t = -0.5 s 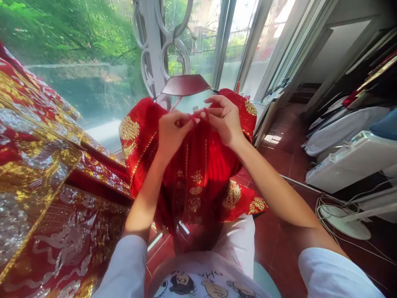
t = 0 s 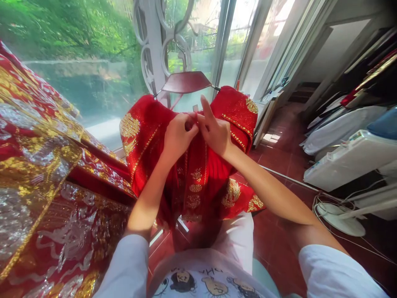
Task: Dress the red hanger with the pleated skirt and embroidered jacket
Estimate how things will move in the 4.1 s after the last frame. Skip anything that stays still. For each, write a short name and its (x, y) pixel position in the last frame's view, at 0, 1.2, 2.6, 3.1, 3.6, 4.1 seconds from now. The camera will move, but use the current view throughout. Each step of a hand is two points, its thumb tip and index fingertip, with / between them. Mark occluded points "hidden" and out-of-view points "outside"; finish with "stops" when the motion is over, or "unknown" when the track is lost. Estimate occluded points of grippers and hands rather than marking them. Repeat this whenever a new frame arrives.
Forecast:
red pleated skirt: (194, 166) (194, 163) (194, 157) (193, 157) (195, 159) (190, 134)
left hand: (195, 126)/(194, 129) (185, 113)/(179, 116) (153, 107)/(150, 100) (140, 88)/(136, 109) (140, 90)/(140, 112) (170, 150)/(166, 150)
right hand: (198, 121)/(196, 96) (199, 113)/(208, 87) unknown

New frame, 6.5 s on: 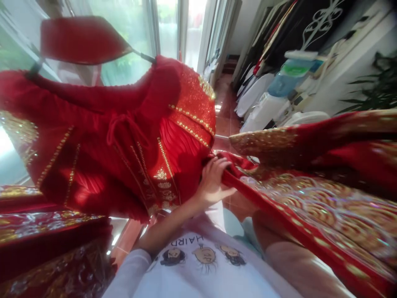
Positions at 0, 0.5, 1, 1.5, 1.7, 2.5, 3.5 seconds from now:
red pleated skirt: (127, 145) (127, 145) (127, 145) (127, 145) (127, 145) (150, 178) (148, 185)
red jacket with gold embroidery: (323, 190) (234, 206) (122, 226) (116, 247) (107, 246) (59, 228) outside

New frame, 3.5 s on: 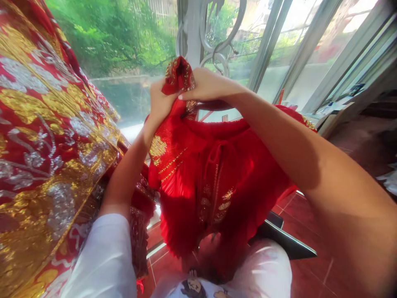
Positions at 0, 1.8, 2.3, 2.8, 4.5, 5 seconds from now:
red jacket with gold embroidery: (179, 87) (173, 150) (176, 151) (177, 151) (181, 164) (175, 165)
red hanger: (214, 105) (214, 105) (217, 99) (220, 98) (247, 94) (243, 96)
left hand: (179, 87)/(175, 93) (195, 111)/(191, 109) (202, 112)/(197, 97) (204, 112)/(204, 85) (239, 104)/(246, 69) (224, 120)/(245, 77)
right hand: (181, 97)/(188, 97) (249, 78)/(239, 79) (216, 112)/(222, 102) (217, 113)/(219, 100) (230, 113)/(234, 110) (227, 102)/(231, 104)

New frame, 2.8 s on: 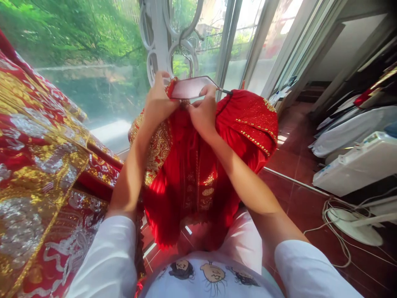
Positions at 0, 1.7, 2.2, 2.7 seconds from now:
red jacket with gold embroidery: (158, 145) (164, 158) (158, 160) (150, 139)
red hanger: (192, 87) (218, 78) (215, 80) (212, 82)
left hand: (179, 103)/(175, 75) (210, 92)/(212, 59) (199, 109)/(211, 66) (213, 93)/(217, 75)
right hand: (191, 103)/(191, 91) (203, 103)/(207, 100) (199, 93)/(203, 94) (197, 91)/(201, 91)

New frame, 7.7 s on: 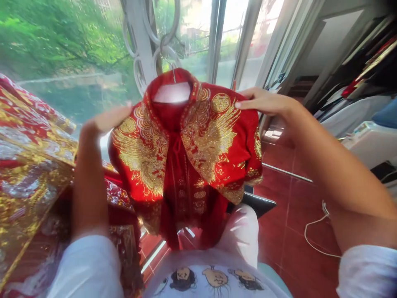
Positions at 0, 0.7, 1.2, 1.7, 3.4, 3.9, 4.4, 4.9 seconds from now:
red jacket with gold embroidery: (195, 145) (197, 144) (212, 148) (205, 157) (195, 143) (194, 148) (194, 148) (191, 150)
left hand: (136, 106)/(132, 119) (167, 174)/(151, 166) (157, 185)/(150, 178) (182, 201)/(186, 207) unknown
right hand: (231, 106)/(228, 113) (197, 168)/(209, 149) (227, 180)/(229, 179) (198, 205)/(205, 213) (195, 224)/(197, 220) (200, 229)/(201, 221) (204, 226)/(207, 217) (204, 221)/(207, 215)

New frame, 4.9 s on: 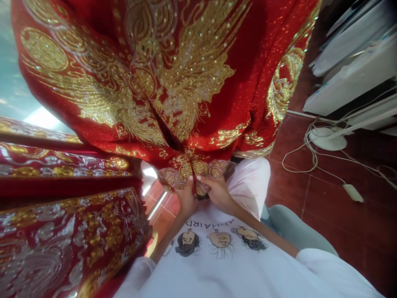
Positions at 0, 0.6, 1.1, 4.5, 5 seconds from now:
left hand: (191, 175)/(180, 168) (187, 177)/(183, 176) (183, 181)/(180, 172) unknown

